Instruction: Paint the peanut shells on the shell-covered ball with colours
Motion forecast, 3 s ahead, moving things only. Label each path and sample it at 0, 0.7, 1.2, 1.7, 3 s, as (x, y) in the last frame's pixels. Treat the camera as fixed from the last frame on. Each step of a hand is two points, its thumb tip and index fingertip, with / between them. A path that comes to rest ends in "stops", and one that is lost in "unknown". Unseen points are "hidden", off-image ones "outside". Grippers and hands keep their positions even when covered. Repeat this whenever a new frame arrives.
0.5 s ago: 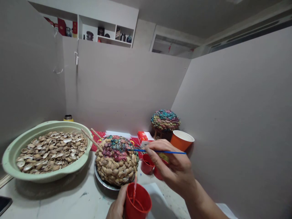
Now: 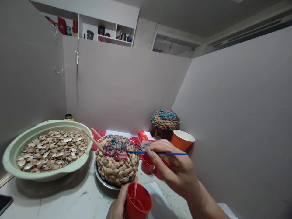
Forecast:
blue paintbrush: (157, 153) outside (173, 203) (175, 204) (225, 191)
red paint cup with a wooden stick: (137, 201) (136, 200) (138, 206) (153, 209) (191, 191)
right hand: (148, 151)/(147, 153) (209, 206)/(197, 189) outside/(158, 186) outside/(161, 185) (195, 190)/(205, 177)

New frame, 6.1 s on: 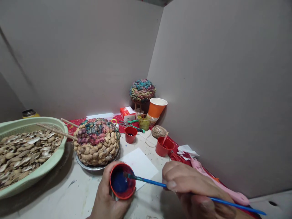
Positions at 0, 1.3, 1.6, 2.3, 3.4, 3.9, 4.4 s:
blue paintbrush: (194, 193) (151, 174) (148, 170) (141, 158) (109, 136) (112, 144) (113, 145)
red cup of blue paint: (122, 181) hidden hidden (118, 175) hidden hidden (130, 170)
right hand: (200, 206)/(168, 191) (145, 180)/(142, 184) (142, 170)/(140, 178) (142, 155)/(142, 158) (97, 139)/(99, 142) (101, 145)/(100, 150) (105, 145)/(101, 149)

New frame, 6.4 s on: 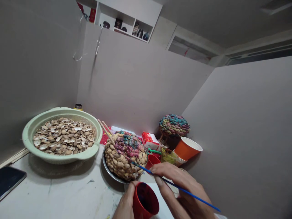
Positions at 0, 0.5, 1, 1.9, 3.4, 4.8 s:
blue paintbrush: (173, 185) (176, 187) (209, 205) (186, 173) (165, 180) (165, 169)
red cup of blue paint: (145, 201) (145, 198) (145, 198) (140, 193) (141, 195) (143, 198)
left hand: outside/(144, 185) outside/(144, 186) (149, 213)/(144, 183) (148, 207)/(135, 175) (149, 208)/(141, 182) (148, 214)/(140, 183)
right hand: (159, 180)/(153, 174) (159, 180)/(153, 176) (184, 196)/(177, 193) (174, 170)/(173, 177) (153, 175)/(147, 172) (152, 166)/(150, 168)

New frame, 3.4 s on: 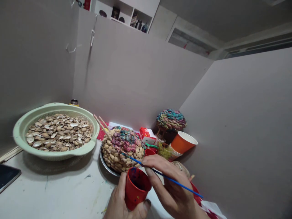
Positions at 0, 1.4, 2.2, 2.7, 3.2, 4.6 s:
blue paintbrush: (161, 174) (160, 163) (157, 168) (153, 171) (155, 172) (163, 177)
red cup of blue paint: (137, 188) (140, 191) (141, 192) stops
left hand: (145, 200)/(138, 176) (144, 205)/(137, 176) (145, 211)/(140, 177) (145, 213)/(142, 178) (145, 215)/(142, 181) (145, 215)/(142, 180)
right hand: (149, 169)/(143, 166) (148, 161)/(146, 162) (143, 162)/(138, 163) (141, 165)/(136, 168) (144, 165)/(138, 166) (151, 171)/(142, 166)

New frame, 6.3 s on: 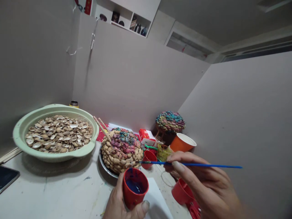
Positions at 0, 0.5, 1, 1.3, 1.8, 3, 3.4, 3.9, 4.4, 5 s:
blue paintbrush: (187, 164) (169, 158) (168, 159) (176, 160) (176, 158) (162, 164) (167, 168) (157, 174) (154, 175) (150, 169)
red cup of blue paint: (135, 188) (137, 190) (138, 190) (138, 191) (138, 191) (140, 195) (141, 195) (142, 197) stops
left hand: (145, 203)/(132, 171) (146, 205)/(136, 175) (146, 208)/(138, 181) (146, 209)/(139, 181) (144, 210)/(136, 176) (144, 216)/(138, 180) (145, 216)/(139, 182) (146, 218)/(140, 180) (146, 217)/(142, 184) (146, 218)/(142, 185)
right hand: (172, 161)/(167, 164) (157, 156)/(153, 156) (158, 157)/(154, 158) (160, 157)/(155, 156) (159, 154)/(156, 154) (149, 160)/(147, 161) (151, 162)/(148, 162) (143, 166)/(138, 168) (141, 167)/(135, 169) (139, 163)/(133, 162)

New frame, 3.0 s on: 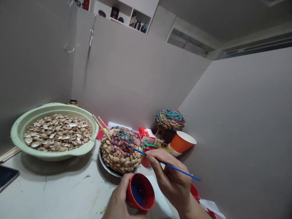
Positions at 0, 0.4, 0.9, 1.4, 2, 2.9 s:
blue paintbrush: (162, 162) (167, 166) (156, 173) (153, 174) (149, 168) (151, 176)
left hand: (144, 213)/(138, 178) (144, 214)/(139, 180) (146, 215)/(139, 178) (146, 214)/(141, 182) (146, 216)/(142, 182) (146, 217)/(143, 184)
right hand: (149, 158)/(146, 159) (151, 160)/(148, 161) (143, 164)/(138, 166) (141, 165)/(135, 168) (139, 162)/(132, 160) (141, 168)/(132, 164)

